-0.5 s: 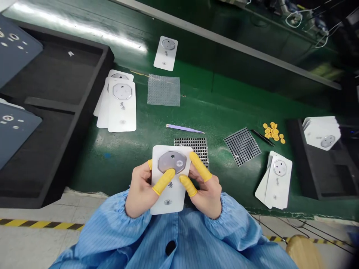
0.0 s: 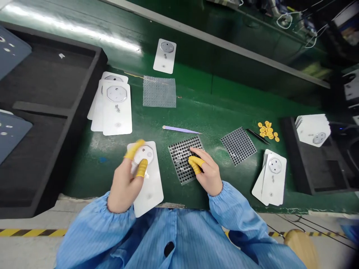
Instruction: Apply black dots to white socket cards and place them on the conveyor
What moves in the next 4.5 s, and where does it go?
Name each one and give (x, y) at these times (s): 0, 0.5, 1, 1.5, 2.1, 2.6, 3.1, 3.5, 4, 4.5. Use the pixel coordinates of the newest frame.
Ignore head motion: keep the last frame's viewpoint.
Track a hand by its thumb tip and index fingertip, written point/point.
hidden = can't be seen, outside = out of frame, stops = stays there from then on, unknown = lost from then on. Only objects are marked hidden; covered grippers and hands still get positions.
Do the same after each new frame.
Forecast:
white socket card: (145, 178) (169, 183) (169, 183) (143, 173) (142, 187) (157, 197) (164, 195) (168, 196) (164, 195) (165, 195)
left hand: (152, 162)/(148, 148) (180, 168)/(180, 162) (176, 172)/(183, 169) (146, 165)/(144, 154) (148, 169)/(148, 162) (169, 182)/(155, 148) (163, 187)/(171, 175) (168, 183)/(170, 165) (168, 183)/(167, 177) (171, 178)/(170, 176)
right hand: (192, 163)/(187, 157) (192, 173)/(188, 164) (184, 171)/(177, 164) (184, 158)/(180, 156) (180, 157)/(177, 157) (178, 171)/(171, 170) (172, 195)/(163, 177) (178, 190)/(169, 172) (180, 179)/(190, 155) (180, 180)/(190, 150)

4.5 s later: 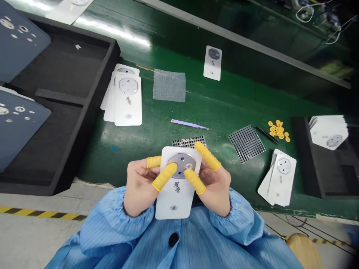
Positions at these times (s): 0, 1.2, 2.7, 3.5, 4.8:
white socket card: (177, 183) (283, 176) (286, 177) stops
white socket card: (213, 63) (213, 63) (213, 63) (272, 75) (210, 161)
clear sheet of black dots: (189, 145) (189, 145) (205, 162) (212, 160) (212, 160)
left hand: (182, 169)/(180, 167) (172, 164)/(172, 152) (205, 98)/(199, 82) (233, 104)/(227, 92) (205, 173)/(198, 149)
right hand: (190, 172)/(201, 143) (266, 173)/(290, 160) (196, 159)/(192, 155) (238, 142)/(241, 137) (205, 173)/(202, 153)

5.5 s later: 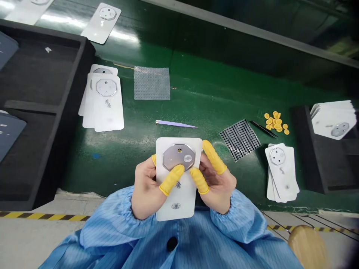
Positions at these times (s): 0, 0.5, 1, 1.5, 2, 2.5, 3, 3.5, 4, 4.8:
white socket card: (177, 179) (167, 184) (160, 187) (160, 187) (160, 187) (153, 174) (165, 179) (166, 182) (170, 193) (171, 189)
clear sheet of black dots: (187, 162) (183, 161) (184, 163) (184, 168) (183, 166) (186, 152) stops
right hand: (191, 173)/(204, 148) (184, 170)/(183, 156) (189, 173)/(183, 166) (181, 171)/(172, 168) (179, 162)/(174, 160) (175, 170)/(160, 166) (169, 183)/(162, 172) (167, 184)/(163, 164) (177, 190)/(166, 168) (185, 183)/(172, 171)

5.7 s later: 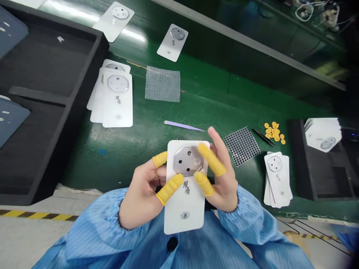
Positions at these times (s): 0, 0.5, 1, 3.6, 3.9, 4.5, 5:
white socket card: (186, 186) (186, 181) (280, 177) (284, 178) stops
white socket card: (173, 43) (173, 43) (173, 43) (173, 43) (173, 43) (216, 43) (239, 177)
clear sheet of black dots: (199, 154) (199, 154) (199, 154) (188, 151) (194, 165) (198, 164) (184, 151)
left hand: (186, 177)/(187, 156) (190, 173)/(186, 177) (192, 163)/(188, 146) unknown
right hand: (196, 174)/(198, 147) (187, 170)/(210, 140) (284, 169)/(313, 154) (188, 163)/(188, 158) (198, 165)/(196, 164) (214, 170)/(212, 169) (228, 164)/(233, 159)

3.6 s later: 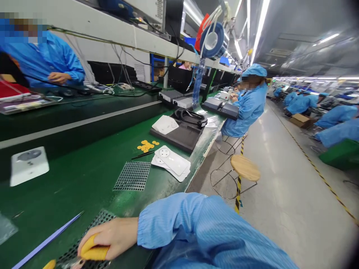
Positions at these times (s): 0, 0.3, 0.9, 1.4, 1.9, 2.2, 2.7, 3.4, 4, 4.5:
white socket card: (29, 166) (29, 166) (37, 163) (98, 243) (95, 254) (89, 257) outside outside stops
clear sheet of black dots: (90, 241) (98, 247) (93, 243) (72, 254) (72, 254) (72, 254) (72, 254) (94, 235) (95, 234) (97, 233)
right hand: (93, 253)/(85, 251) (92, 245)/(88, 249) (101, 231)/(88, 237) (92, 218)/(77, 218) (91, 236)/(65, 241) (86, 255)/(62, 253) (96, 238)/(77, 229) (101, 251)/(78, 265) (98, 245)/(77, 251) (94, 235)/(88, 239)

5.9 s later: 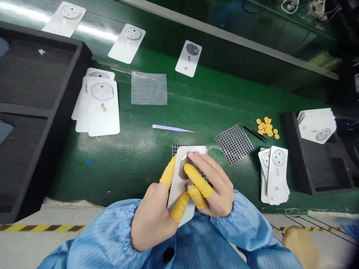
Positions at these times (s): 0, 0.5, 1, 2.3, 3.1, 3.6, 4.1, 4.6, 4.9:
white socket card: (185, 185) (185, 183) (180, 189) (284, 173) (277, 175) stops
white socket card: (188, 58) (188, 58) (188, 58) hidden (161, 70) (165, 159) (165, 159) (130, 157) (168, 173)
clear sheet of black dots: (181, 151) (181, 151) (181, 151) (181, 151) (201, 169) (183, 174) (180, 169) (179, 173) hidden
right hand: (193, 190)/(184, 173) (193, 182)/(186, 162) (188, 187)/(203, 155) (269, 170)/(285, 155) (209, 177)/(206, 169) (191, 176)/(181, 171) (178, 176)/(170, 169) (179, 172)/(173, 166) (188, 172)/(172, 164)

